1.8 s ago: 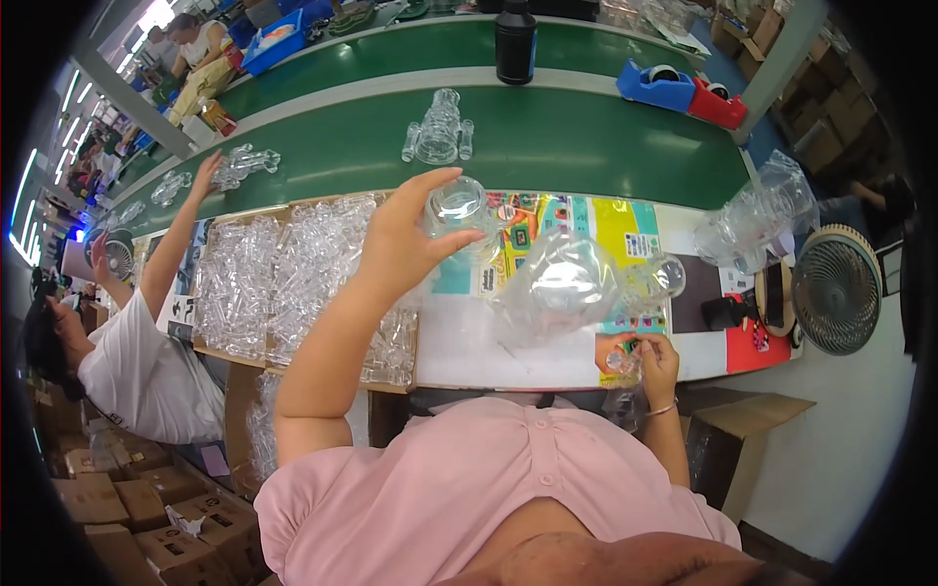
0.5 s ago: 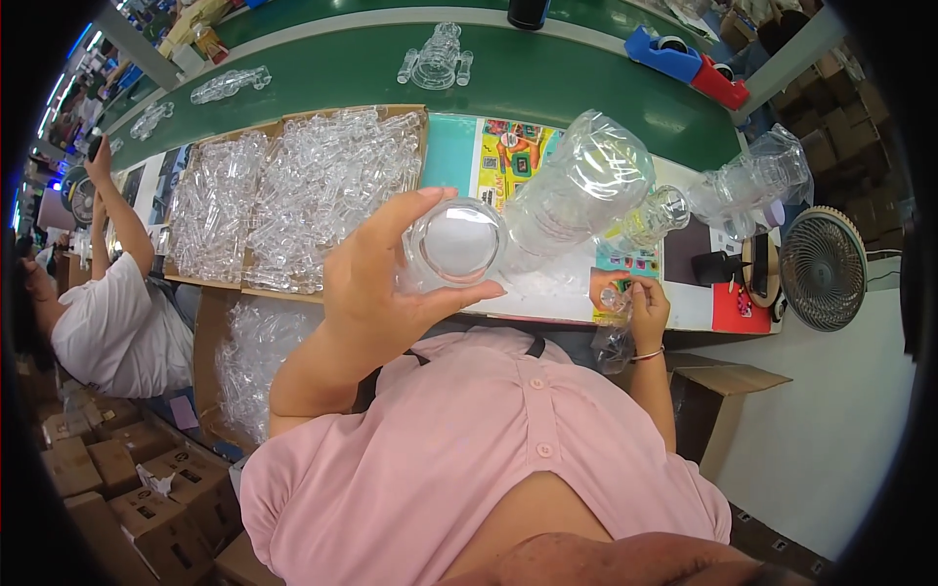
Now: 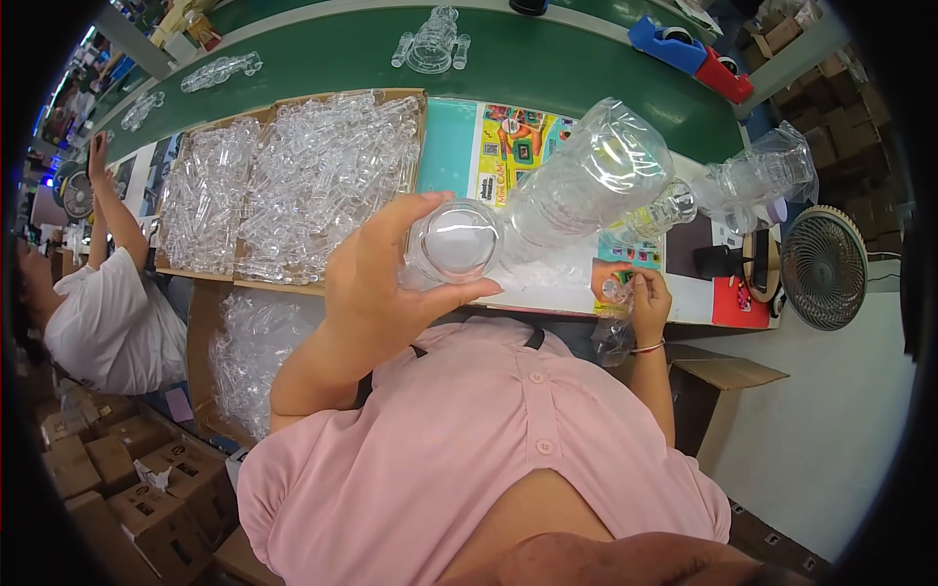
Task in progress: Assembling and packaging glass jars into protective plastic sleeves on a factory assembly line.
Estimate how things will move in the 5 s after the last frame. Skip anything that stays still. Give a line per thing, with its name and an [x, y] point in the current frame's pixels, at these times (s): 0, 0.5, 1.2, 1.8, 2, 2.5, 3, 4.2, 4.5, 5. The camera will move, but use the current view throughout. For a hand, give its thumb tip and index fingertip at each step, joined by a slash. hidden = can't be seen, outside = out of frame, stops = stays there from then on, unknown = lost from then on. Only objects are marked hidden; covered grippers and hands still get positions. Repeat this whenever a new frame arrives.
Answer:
clear glass jar: [454, 245] [452, 236] [455, 231] [456, 234] [455, 233] [454, 235] [449, 190] [453, 152] [454, 144] [454, 144]
glass jar in plastic sleeve: [601, 168] [601, 168] [601, 168] [601, 168] [601, 168] [601, 168] [601, 168] [562, 101] outside [371, 214]
crumpled clear plastic sleeve: [613, 337] [615, 338] [616, 339] [616, 340] [615, 338] [613, 334] [610, 335] [610, 338] [611, 340] [630, 320]
crumpled clear plastic sleeve: hidden [423, 311] [413, 313] [415, 301] [412, 302] [388, 319] [382, 283] [472, 232] [455, 167] [371, 328]
left hand: [492, 289]/[433, 197] [456, 270]/[439, 200] [454, 241]/[447, 203] [425, 206]/[447, 206] [412, 200]/[443, 201] [428, 265]/[408, 208] [469, 204]/[447, 136] [572, 159]/[558, 90] outside [386, 264]/[336, 185]
right hand: [639, 278]/[634, 271] [641, 278]/[636, 271] [641, 281]/[636, 273] [642, 282]/[638, 274] [642, 280]/[637, 272] [640, 277]/[635, 270] [636, 275]/[631, 268] [625, 279]/[626, 271] [632, 280]/[629, 273] [624, 279]/[638, 249]

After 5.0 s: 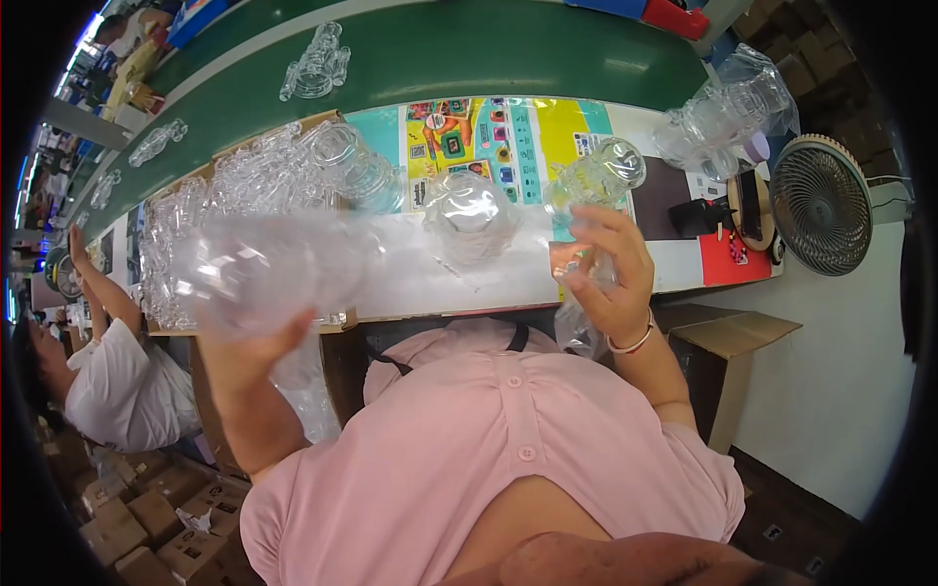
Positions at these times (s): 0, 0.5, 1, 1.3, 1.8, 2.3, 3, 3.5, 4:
glass jar in plastic sleeve: [271, 271] [362, 283] [348, 276] [353, 268] stops
clear glass jar: [469, 220] [469, 220] [469, 220] [469, 220] [469, 220] [461, 191] [526, 189] [495, 145] [518, 191]
clear plastic sleeve: [471, 223] [471, 223] [480, 216] [471, 190] [663, 303] [632, 328] [623, 315] stops
crumpled clear plastic sleeve: [582, 315] [528, 285] [546, 281] [554, 278] [695, 345] [660, 369] [656, 356] stops
crumpled clear plastic sleeve: [300, 374] [323, 358] [340, 346] [338, 350] [376, 376] [456, 305] [538, 290] [491, 244] [547, 279]
left hand: [301, 311]/[242, 248] [382, 299]/[356, 252] [372, 297]/[348, 254] [369, 297]/[320, 238] [405, 356]/[371, 323] [499, 210]/[442, 138] [577, 223]/[539, 140] [530, 153]/[486, 107] [566, 221]/[519, 141]
right hand: [568, 269]/[578, 232] [501, 235]/[505, 212] [505, 204]/[510, 191] [518, 187]/[521, 172] [761, 261]/[749, 238] [691, 295]/[688, 285] [678, 282]/[672, 277] stops

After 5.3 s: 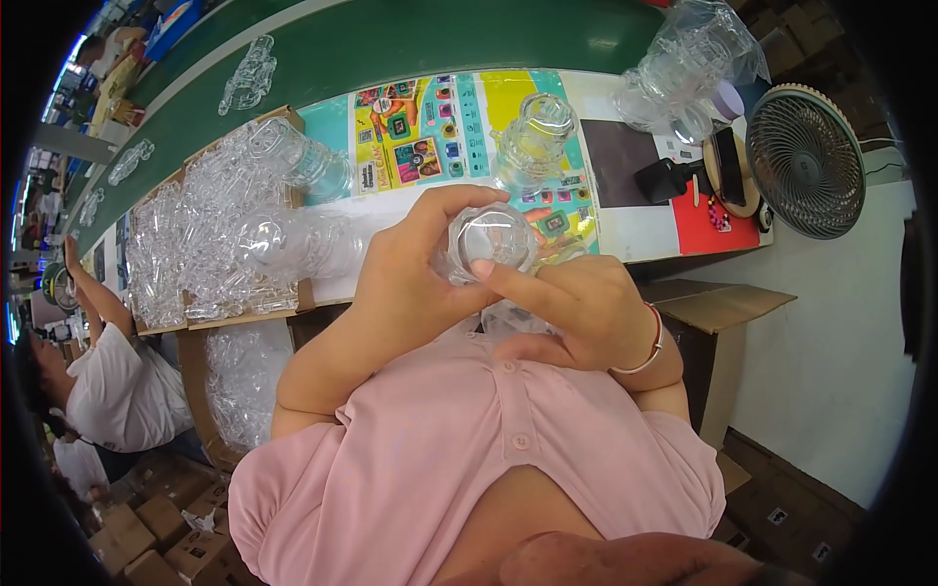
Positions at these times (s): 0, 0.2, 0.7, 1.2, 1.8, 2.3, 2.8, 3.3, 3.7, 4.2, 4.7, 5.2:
clear glass jar: [491, 245] [490, 246] [469, 226] [458, 232] [453, 224] [449, 225] [445, 231] [454, 226] [440, 243] hidden outside [745, 6]
clear plastic sleeve: [542, 278] [544, 274] [539, 296] [629, 248] [543, 165] [450, 190] [445, 221] [456, 221] [442, 236] hidden [742, 2] [742, 10]
crumpled clear plastic sleeve: [516, 322] [516, 321] [546, 329] [650, 319] [614, 284] [561, 304] [526, 319] [522, 321] [639, 272] [843, 161] [766, 91] [785, 98]
crumpled clear plastic sleeve: hidden hidden [443, 321] [432, 321] [416, 329] [411, 322] [415, 318] [422, 313] [436, 313] [438, 309] [440, 308] [435, 320]
left hand: [497, 278]/[489, 198] [493, 277]/[487, 199] [495, 269]/[463, 183] [487, 268]/[447, 194] [462, 278]/[419, 193] [404, 233]/[409, 233] [408, 228]/[409, 220] [414, 247]/[409, 232] [422, 265]/[417, 258] [421, 253]/[420, 244] [421, 259]/[420, 250] [416, 292]/[416, 280]
right hand: [506, 360]/[488, 269] [508, 354]/[492, 279] [554, 367]/[563, 282] [775, 285]/[758, 230] [733, 80]/[692, 70] [530, 164]/[516, 133] [499, 237]/[495, 229] [500, 247]/[498, 231] [447, 263]/[459, 204] unknown

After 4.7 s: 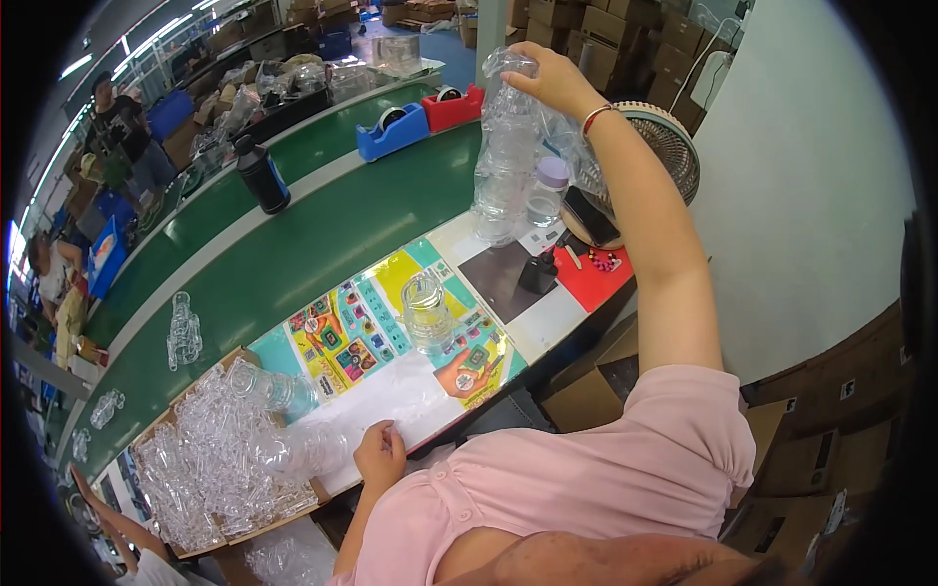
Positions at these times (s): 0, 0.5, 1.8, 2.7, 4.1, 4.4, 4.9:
glass jar in plastic sleeve: [298, 448] [298, 448] [506, 98] [502, 32] [524, 63] stops
clear glass jar: [509, 95] [510, 118] stops
clear plastic sleeve: [509, 100] [510, 123] stops
crumpled clear plastic sleeve: [569, 146] [582, 141] [584, 242] [558, 88] [397, 497] outside hidden
crumpled clear plastic sleeve: [428, 459] [427, 468] hidden hidden [398, 502] outside hidden
left hand: [395, 430]/[391, 424] [402, 455]/[397, 446] [350, 463]/[336, 450] [367, 447]/[364, 442] [386, 479]/[351, 443] [246, 579]/outside [346, 556]/[319, 547]
right hand: [507, 77]/[514, 53] [520, 37]/[529, 24] [555, 62]/[549, 4] [489, 6]/outside [377, 513]/[355, 502] [440, 446]/[427, 442] [461, 343]/[470, 301]

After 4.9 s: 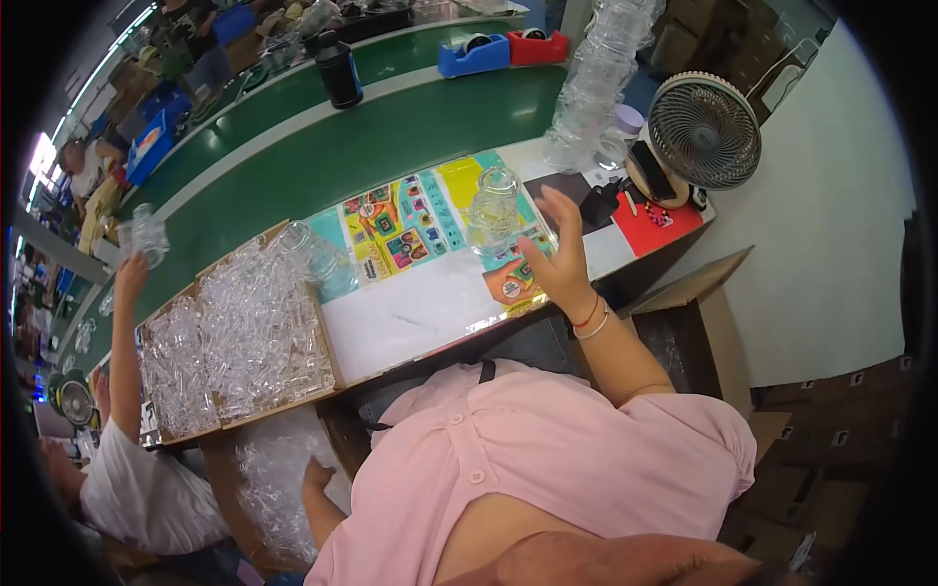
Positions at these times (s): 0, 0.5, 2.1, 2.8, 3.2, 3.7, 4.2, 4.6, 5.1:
clear glass jar: [319, 258] [319, 258] [347, 220] [338, 211] [321, 214] [347, 214] stops
clear glass jar: [494, 209] [497, 200] [414, 189] stops
long stack of sleeved glass jars: hidden hidden hidden [654, 364] [654, 364] [654, 364] [654, 364] [651, 381] [712, 364]
left hand: [336, 470]/[311, 457] [276, 498]/[265, 483] [343, 231]/[319, 177] [305, 197]/[297, 174] [275, 184]/[279, 171] [266, 196]/[246, 180] [457, 283]/[472, 266] [496, 317]/[514, 302] [612, 372]/[638, 353]
right hand: [524, 240]/[542, 199] [484, 218]/[510, 166] [422, 198]/[420, 134] [644, 355]/[637, 344] [657, 391]/[656, 391] [625, 450]/[630, 443] [621, 459]/[626, 445] [636, 453]/[637, 448] [681, 415]/[667, 429]

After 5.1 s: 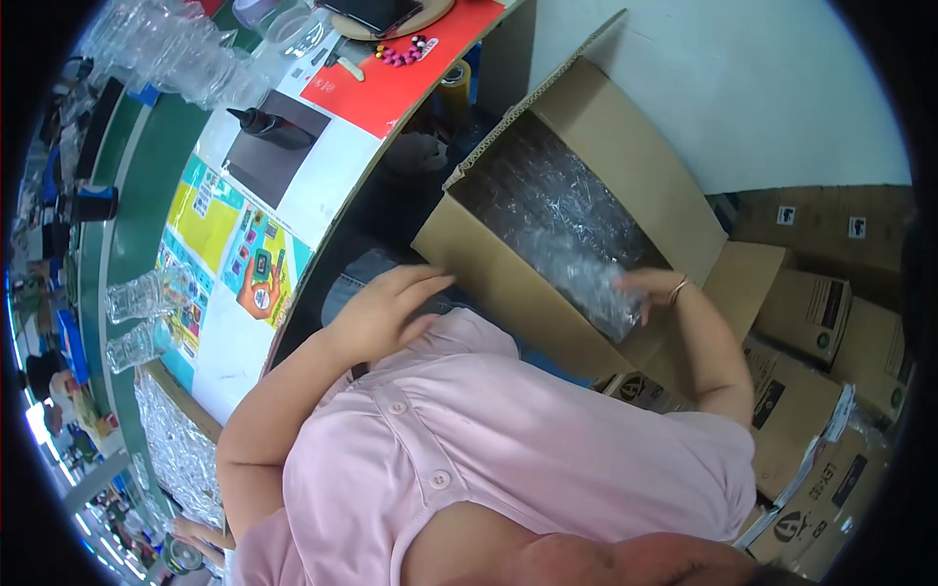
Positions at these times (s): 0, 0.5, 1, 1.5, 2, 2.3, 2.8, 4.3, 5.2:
long stack of sleeved glass jars: [575, 275] [537, 250] [478, 212] [389, 333] [335, 415] [259, 406] [162, 255] [128, 366] [124, 246]
left hand: [430, 324]/[452, 284] [548, 242]/[574, 219] [536, 251]/[561, 234] [360, 389]/[366, 382] outside [283, 578]/[240, 556] [252, 396]/[214, 361] [188, 438]/[150, 404] [179, 411]/[108, 408]

